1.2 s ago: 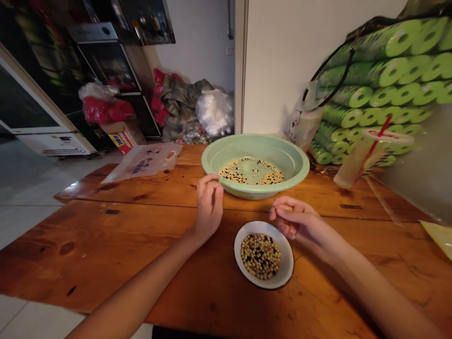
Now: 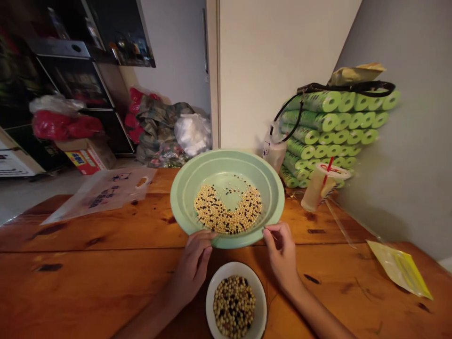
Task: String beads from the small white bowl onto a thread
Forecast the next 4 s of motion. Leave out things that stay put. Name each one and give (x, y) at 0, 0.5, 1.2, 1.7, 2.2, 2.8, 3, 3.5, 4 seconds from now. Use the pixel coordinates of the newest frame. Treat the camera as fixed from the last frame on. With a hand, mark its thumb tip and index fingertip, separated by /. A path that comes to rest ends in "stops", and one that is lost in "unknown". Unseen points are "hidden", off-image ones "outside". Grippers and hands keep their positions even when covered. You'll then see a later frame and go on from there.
green plastic basin of beads: (227, 198) (230, 186) (223, 186) (217, 194) (214, 198) stops
left hand: (208, 248)/(216, 249) (212, 245)/(220, 244) (217, 250)/(222, 253) (221, 255)/(223, 259) (222, 256)/(225, 260) stops
right hand: (265, 231)/(265, 233) (263, 230)/(264, 232) (250, 242)/(247, 240) (239, 253)/(238, 248) (238, 256)/(236, 250) (238, 256)/(237, 251) (238, 257)/(237, 251) (233, 264)/(231, 261) (235, 258)/(235, 257)

